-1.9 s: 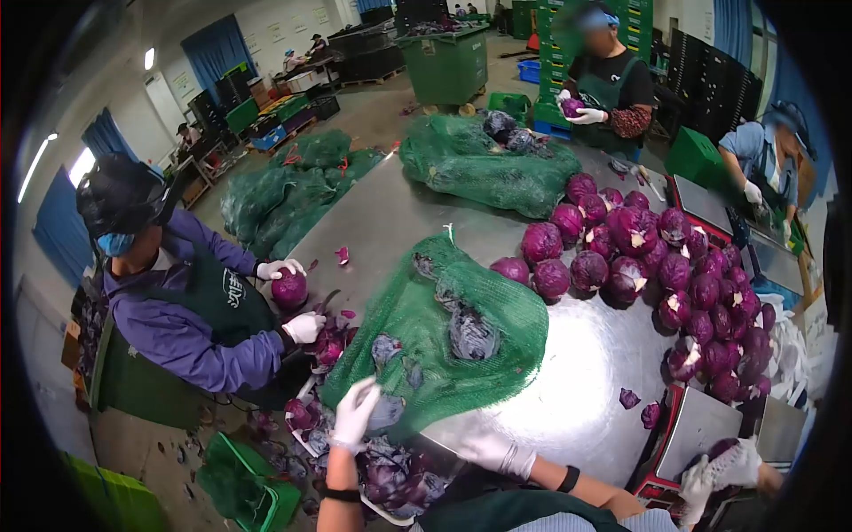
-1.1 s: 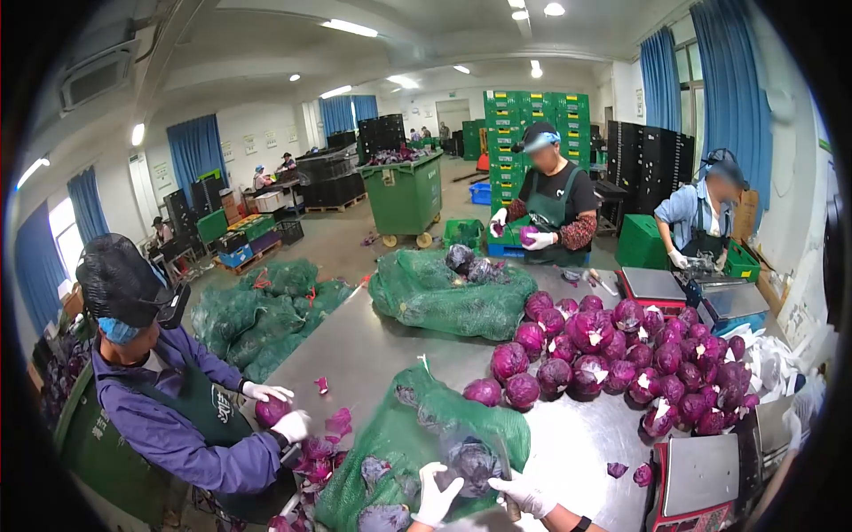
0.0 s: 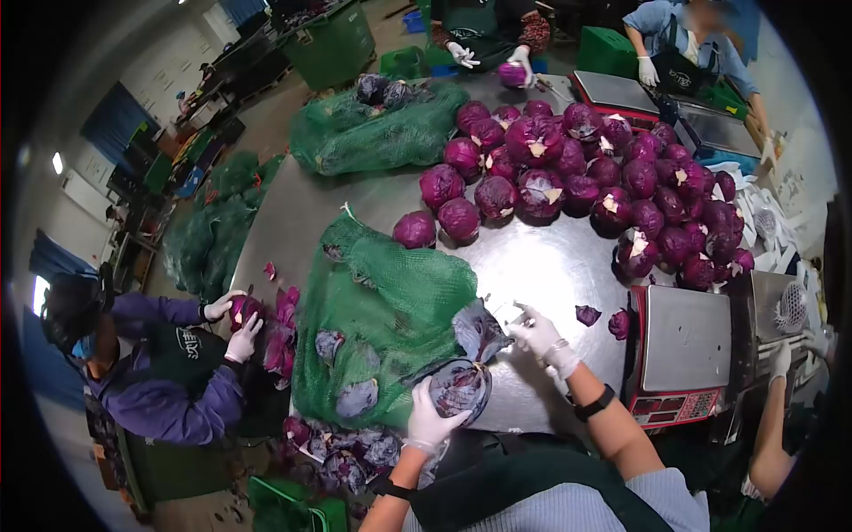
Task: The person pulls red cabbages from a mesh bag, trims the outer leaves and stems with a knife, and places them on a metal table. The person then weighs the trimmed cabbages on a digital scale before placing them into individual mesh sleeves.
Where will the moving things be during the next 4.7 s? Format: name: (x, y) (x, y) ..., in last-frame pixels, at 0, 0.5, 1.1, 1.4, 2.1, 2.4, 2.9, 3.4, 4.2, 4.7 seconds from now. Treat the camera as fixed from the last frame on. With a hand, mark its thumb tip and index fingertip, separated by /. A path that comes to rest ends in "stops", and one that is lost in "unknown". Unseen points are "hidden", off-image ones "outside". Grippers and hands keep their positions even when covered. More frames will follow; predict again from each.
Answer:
red cabbage: (459, 388) (458, 380) (456, 376) (441, 375) (434, 403) (433, 396) (442, 390) (440, 410) (458, 411) (440, 413)
small knife: (503, 323) (494, 381) (482, 367) (476, 372) (507, 334) (487, 345) (447, 365) (485, 330) (485, 369) (491, 354)
left hand: (469, 413)/(427, 377) (470, 405)/(430, 370) (468, 393)/(425, 364) (422, 381)/(412, 358) (421, 412)/(409, 391) (429, 410)/(404, 392) (457, 397)/(423, 380) (441, 430)/(418, 401) (470, 427)/(441, 395) (443, 438)/(428, 394)
right hand: (509, 328)/(512, 309) (506, 398)/(507, 393) (492, 381)/(495, 378) (483, 384)/(480, 372) (517, 341)/(512, 340) (485, 371)/(478, 359) (461, 377)/(459, 364) (483, 348)/(485, 352) (487, 373)/(496, 362) (502, 364)/(507, 359)

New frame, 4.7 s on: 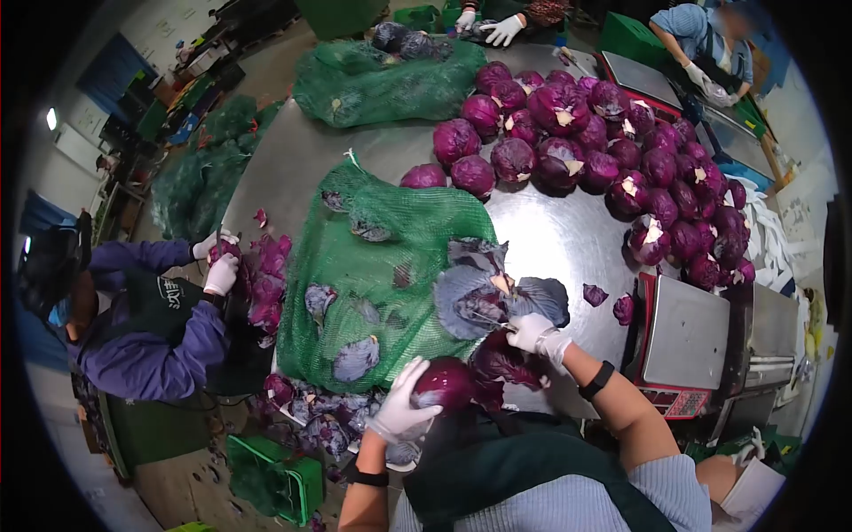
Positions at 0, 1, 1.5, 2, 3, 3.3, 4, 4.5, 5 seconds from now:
red cabbage: (443, 386) (454, 345) (455, 347) (441, 352) (453, 371) (462, 372) (408, 360) (470, 350) (480, 329)
small knife: (495, 325) (465, 326) hidden hidden (480, 344) (482, 343) (506, 301) (507, 324) (549, 302)
dark purple cabbage leaf: (510, 362) (563, 338) stops
left hand: (440, 411)/(428, 362) (473, 356)/(443, 332) (464, 337)/(434, 320) (445, 355)/(422, 326) (472, 392)/(438, 355) (471, 395)/(443, 352) (376, 360)/(397, 342) (452, 362)/(437, 327) (443, 334)/(470, 313)
right hand: (506, 336)/(511, 331) (478, 348)/(476, 320) (473, 323)/(467, 311) (469, 324)/(473, 317) (476, 362)/(489, 334) (484, 355)/(483, 349) (510, 336)/(519, 315) (511, 346)/(511, 314) (569, 315)/(562, 299)

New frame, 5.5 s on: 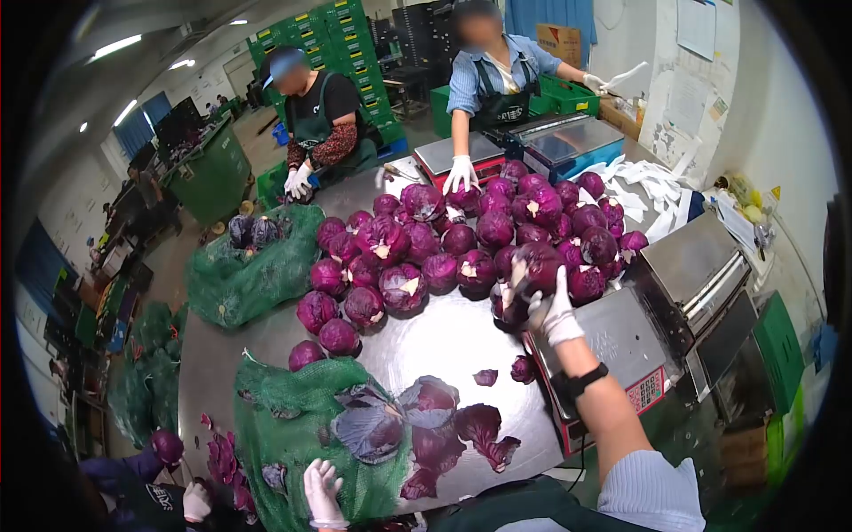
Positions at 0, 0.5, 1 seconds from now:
small knife: (516, 287) (357, 406) (319, 343)
left hand: (311, 472)/(316, 461) (273, 478)/(257, 471) (294, 406)/(256, 393)
right hand: (561, 267)/(535, 276) (369, 405)/(363, 402) (321, 367)/(320, 348)

